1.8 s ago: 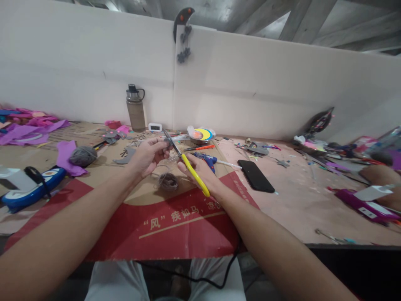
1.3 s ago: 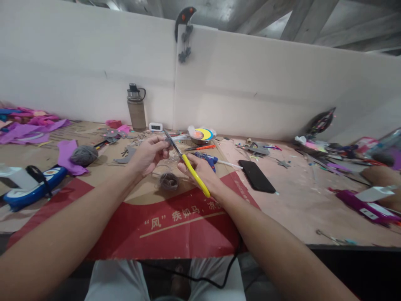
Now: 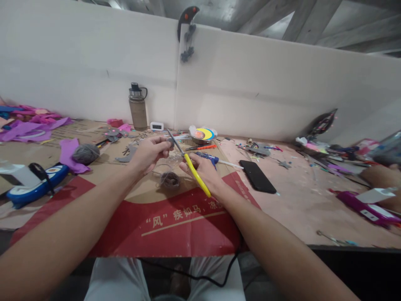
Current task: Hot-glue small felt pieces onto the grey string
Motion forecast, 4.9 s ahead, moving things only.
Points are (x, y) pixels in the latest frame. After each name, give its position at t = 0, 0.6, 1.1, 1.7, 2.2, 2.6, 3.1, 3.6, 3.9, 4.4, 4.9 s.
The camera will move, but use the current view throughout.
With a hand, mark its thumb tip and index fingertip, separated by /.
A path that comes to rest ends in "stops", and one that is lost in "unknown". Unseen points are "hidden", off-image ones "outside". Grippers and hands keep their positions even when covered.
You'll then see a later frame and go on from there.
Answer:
left hand: (173, 144)/(172, 145) (172, 143)/(168, 145) (176, 145)/(171, 149) (172, 142)/(174, 147) (175, 146)/(175, 153) (172, 143)/(171, 144) (174, 145)/(170, 148) (170, 140)/(171, 143) (173, 142)/(170, 147) (172, 144)/(170, 148) (171, 144)/(167, 148)

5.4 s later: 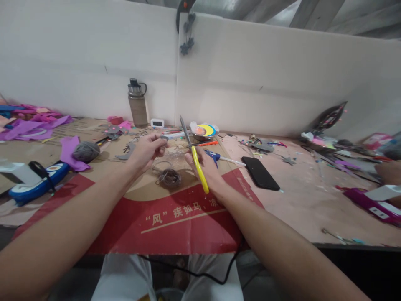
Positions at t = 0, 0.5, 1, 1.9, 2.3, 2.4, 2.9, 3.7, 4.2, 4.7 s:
scissors with yellow and red handles: (194, 150) (195, 152) (196, 153) (191, 156) (190, 157) (189, 156) (194, 148) (185, 156) stops
right hand: (185, 156)/(186, 155) (186, 157)/(187, 152) (187, 157)/(187, 152) (181, 162)/(181, 159) (181, 163)/(182, 161) (181, 164)/(181, 160) (183, 156)/(182, 146) (178, 162)/(178, 162) (177, 164)/(178, 165) (177, 164)/(180, 167)

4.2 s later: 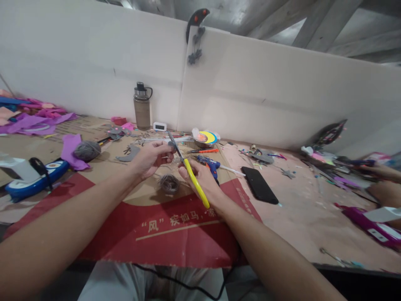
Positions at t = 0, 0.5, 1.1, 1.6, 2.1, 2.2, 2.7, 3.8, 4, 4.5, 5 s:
scissors with yellow and red handles: (186, 162) (186, 163) (188, 162) (198, 156) (200, 153) (201, 153) (201, 153) (201, 155) (199, 155) (191, 160) (190, 162)
small grey felt piece: (172, 146) (171, 146) (168, 144) (172, 151) (184, 160) (186, 158) (174, 147) (176, 151) (175, 151) (172, 149) (173, 147)
left hand: (176, 149)/(173, 151) (175, 149)/(171, 151) (172, 146)/(170, 148) (175, 156)/(174, 157) (183, 165)/(182, 161) (186, 163)/(183, 160) (176, 149)/(171, 149) (177, 152)/(176, 150) (176, 153)/(174, 150) (174, 151)/(171, 149) (175, 149)/(171, 148)
right hand: (179, 170)/(179, 171) (178, 170)/(181, 173) (180, 167)/(183, 171) (186, 162)/(188, 155) (186, 162)/(191, 150) (186, 162)/(192, 150) (189, 158)/(190, 155) (189, 159)/(190, 161) (188, 161)/(189, 159) (183, 166)/(185, 165) (182, 167)/(187, 172)

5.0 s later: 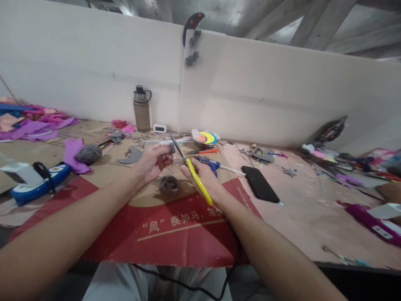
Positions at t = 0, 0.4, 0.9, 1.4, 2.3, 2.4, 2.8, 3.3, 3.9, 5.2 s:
scissors with yellow and red handles: (189, 162) (204, 152) (199, 157) (202, 156) (188, 160) (187, 161) (186, 163) stops
small grey felt piece: (172, 148) (179, 155) (183, 167) (182, 159) (173, 151) stops
left hand: (173, 150)/(170, 149) (181, 156)/(179, 154) (187, 168)/(184, 160) (182, 161)/(179, 162) (173, 152)/(170, 152) (173, 151)/(169, 151) stops
right hand: (181, 168)/(187, 172) (188, 160)/(195, 150) (184, 166)/(190, 154) (186, 161)/(192, 154) (180, 167)/(181, 165) (180, 168)/(181, 168) (179, 169)/(183, 174) (177, 170)/(181, 174) stops

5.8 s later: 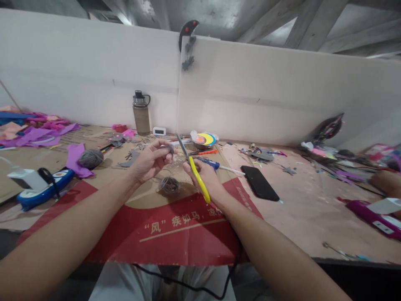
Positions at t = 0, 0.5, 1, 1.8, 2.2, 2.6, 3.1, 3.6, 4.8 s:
scissors with yellow and red handles: (190, 160) (203, 150) (207, 152) (207, 159) (206, 159) (197, 156) (203, 155) (206, 156) (192, 174)
small grey felt piece: (170, 149) (180, 158) (187, 162) (183, 161) (186, 161) (175, 152) (186, 162) (187, 162) (154, 160)
left hand: (171, 150)/(169, 145) (180, 158)/(181, 154) (186, 165)/(183, 166) (182, 163)/(178, 164) (186, 162)/(183, 166) (174, 154)/(173, 155) (186, 163)/(185, 160) (189, 164)/(185, 164) (154, 159)/(154, 158)
right hand: (183, 166)/(188, 171) (186, 162)/(193, 151) (189, 162)/(198, 151) (190, 161)/(197, 152) (191, 161)/(196, 153) (188, 160)/(192, 153) (190, 160)/(189, 154) (192, 159)/(194, 151) (195, 179)/(197, 176)

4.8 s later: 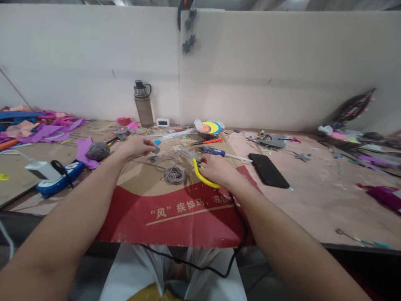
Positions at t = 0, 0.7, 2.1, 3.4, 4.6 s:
small grey felt piece: (157, 150) (156, 159) (167, 156) (181, 151) (180, 151)
left hand: (157, 150)/(156, 148) (153, 159)/(154, 158) (167, 160)/(167, 158) (180, 150)/(185, 149) (179, 148)/(187, 152)
right hand: (199, 168)/(200, 165) (200, 170)/(200, 166) (187, 160)/(188, 156) (178, 155)/(175, 147) (181, 155)/(178, 148)

